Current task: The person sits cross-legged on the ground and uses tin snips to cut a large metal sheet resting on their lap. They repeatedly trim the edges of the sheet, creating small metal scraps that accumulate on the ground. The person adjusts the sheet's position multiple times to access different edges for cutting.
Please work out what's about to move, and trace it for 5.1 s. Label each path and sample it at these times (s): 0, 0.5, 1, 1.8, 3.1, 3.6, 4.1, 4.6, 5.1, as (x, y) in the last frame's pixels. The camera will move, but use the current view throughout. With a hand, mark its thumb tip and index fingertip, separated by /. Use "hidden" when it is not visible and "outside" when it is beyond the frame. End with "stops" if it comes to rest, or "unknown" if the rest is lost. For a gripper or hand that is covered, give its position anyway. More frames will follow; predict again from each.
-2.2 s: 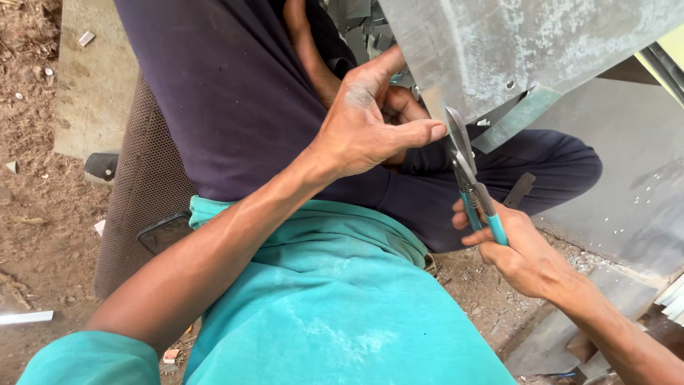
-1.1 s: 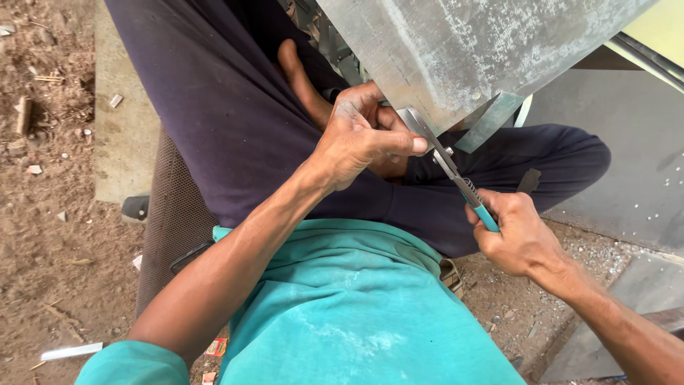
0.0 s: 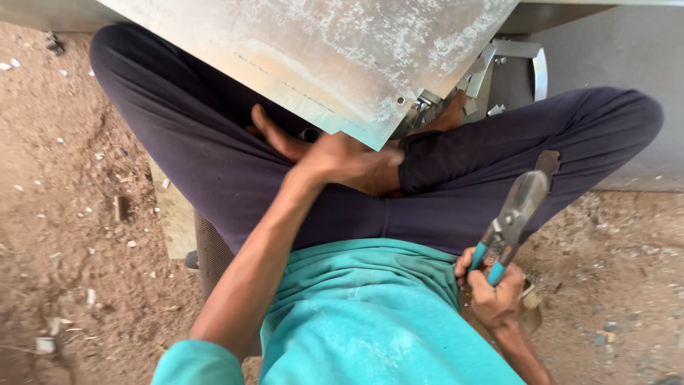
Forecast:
tin snips with teal handles: (507, 227) (540, 182) (546, 178) (486, 159) (539, 161) (516, 196) (596, 205) (477, 151) (335, 139)
large galvanized metal sheet: (342, 48) (512, 20) (515, 31) (445, 23) (463, 14) outside outside (191, 45) (173, 84)
left hand: (386, 145)/(385, 127) (559, 105)/(562, 100) (564, 114)/(557, 103) (434, 55)/(440, 62) (522, 64)/(510, 66) (502, 85)/(478, 76) (290, 83)/(307, 116) (260, 106)/(285, 98) (242, 98)/(267, 92)
right hand: (477, 273)/(465, 263) (479, 240)/(466, 215) (483, 231)/(475, 220) (487, 236)/(463, 211) (513, 224)/(518, 221) (476, 261)/(465, 246) (638, 219)/(630, 207) (472, 200)/(461, 188) (407, 191)/(391, 176)

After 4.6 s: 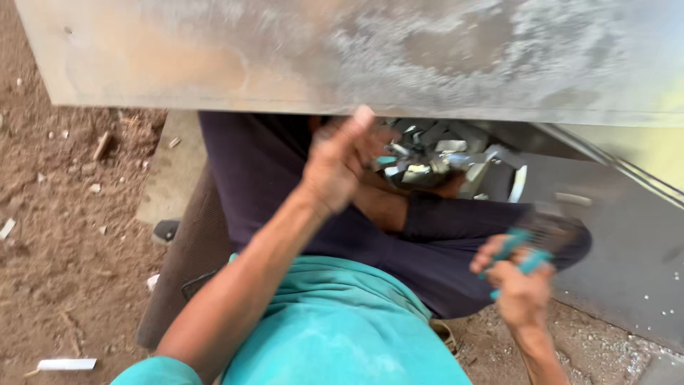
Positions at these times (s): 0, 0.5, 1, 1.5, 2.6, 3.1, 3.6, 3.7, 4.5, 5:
tin snips with teal handles: (540, 237) (444, 190) (450, 184) (461, 209) (443, 260) (407, 290) stops
large galvanized metal sheet: (353, 56) (329, 81) (337, 84) (352, 73) (357, 57) (406, 3) outside outside (426, 27) (401, 20)
small dark notched metal gauge: (541, 259) (541, 259) (541, 259) (541, 259) (541, 259) (541, 259) (541, 259) (541, 259) (540, 231) (540, 208)
left hand: (366, 123)/(381, 123) (362, 113)/(375, 114) (365, 114)/(373, 115) (448, 139)/(445, 130) (470, 118)/(460, 124) (432, 194)/(439, 165) (184, 75)/(160, 63) (201, 75)/(201, 77) (322, 180)/(308, 175) (469, 164)/(462, 179)
right hand: (495, 269)/(485, 255) (446, 242)/(431, 222) (461, 228)/(451, 219) (445, 272)/(432, 245) (466, 303)/(484, 279) (499, 204)/(501, 184) (458, 154)/(458, 139) (486, 139)/(482, 127) (615, 199)/(605, 201) (545, 225)/(574, 209)

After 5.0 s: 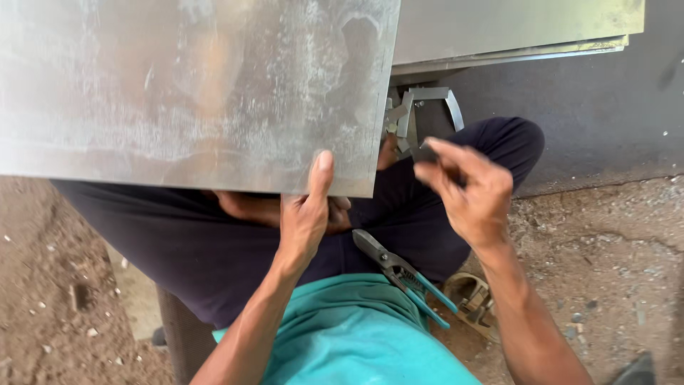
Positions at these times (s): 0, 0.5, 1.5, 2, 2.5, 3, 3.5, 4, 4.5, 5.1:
tin snips with teal handles: (399, 273) (399, 273) (399, 273) (399, 273) (399, 273) (399, 273) (399, 273) (442, 254) (414, 329) (431, 289)
large galvanized metal sheet: (198, 91) (193, 98) (194, 124) (198, 128) (209, 141) (227, 150) (220, 136) (305, 98) stops
small dark notched metal gauge: (424, 153) (405, 133) (367, 95) (372, 89) (377, 83) (416, 145) (446, 194) stops
left hand: (325, 161)/(338, 172) (327, 163)/(340, 175) (293, 170)/(305, 162) (286, 175)/(303, 178) (285, 176)/(310, 191) (295, 181)/(308, 180) (224, 182)/(230, 180) (436, 219)/(455, 242) (465, 282)/(465, 311) (480, 257)/(497, 270)
right hand: (420, 170)/(429, 146) (410, 159)/(393, 157) (363, 90)/(361, 84) (394, 139)/(381, 133) (364, 98)/(360, 85) (366, 102)/(351, 98) (442, 309)/(451, 275) (449, 328)/(462, 326) (511, 302)/(504, 282) (479, 341)/(471, 293)

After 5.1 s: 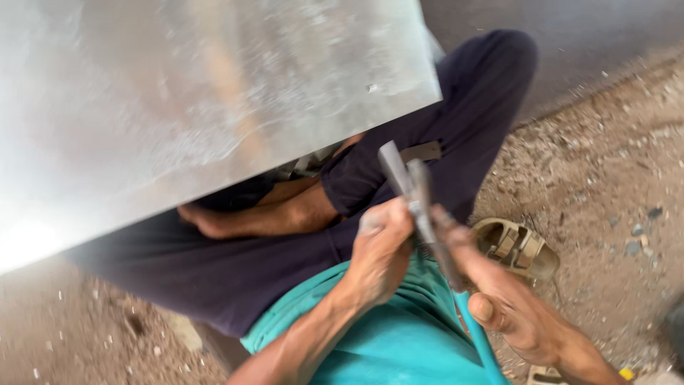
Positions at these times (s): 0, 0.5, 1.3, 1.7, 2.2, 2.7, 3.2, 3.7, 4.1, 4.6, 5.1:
tin snips with teal handles: (433, 235) (454, 175) (374, 172) (391, 213) (248, 236) (258, 227) (231, 232) (236, 216) (305, 191) (207, 219) (155, 248)
large galvanized metal sheet: (192, 96) (185, 111) (215, 129) (154, 168) (96, 206) (81, 210) (85, 212) (79, 197) (79, 197) outside outside
left hand: (406, 218)/(441, 223) (295, 116)/(308, 110) (306, 126)/(316, 120) (97, 260)/(95, 252) (124, 296)/(134, 286) (117, 297)/(130, 293) (130, 290)/(141, 291) (143, 291)/(143, 284) (108, 289)/(116, 280) (15, 375)/(28, 349) (10, 380)/(19, 351)
right hand: (441, 300)/(430, 249) (420, 243)/(407, 229) (368, 242)/(357, 232) (406, 252)/(396, 250) (279, 289)/(265, 268) (281, 266)/(278, 264) (250, 268)/(242, 259) (262, 252)/(262, 244) (325, 228)/(320, 227) (250, 251)/(235, 243) (189, 270)/(188, 267)

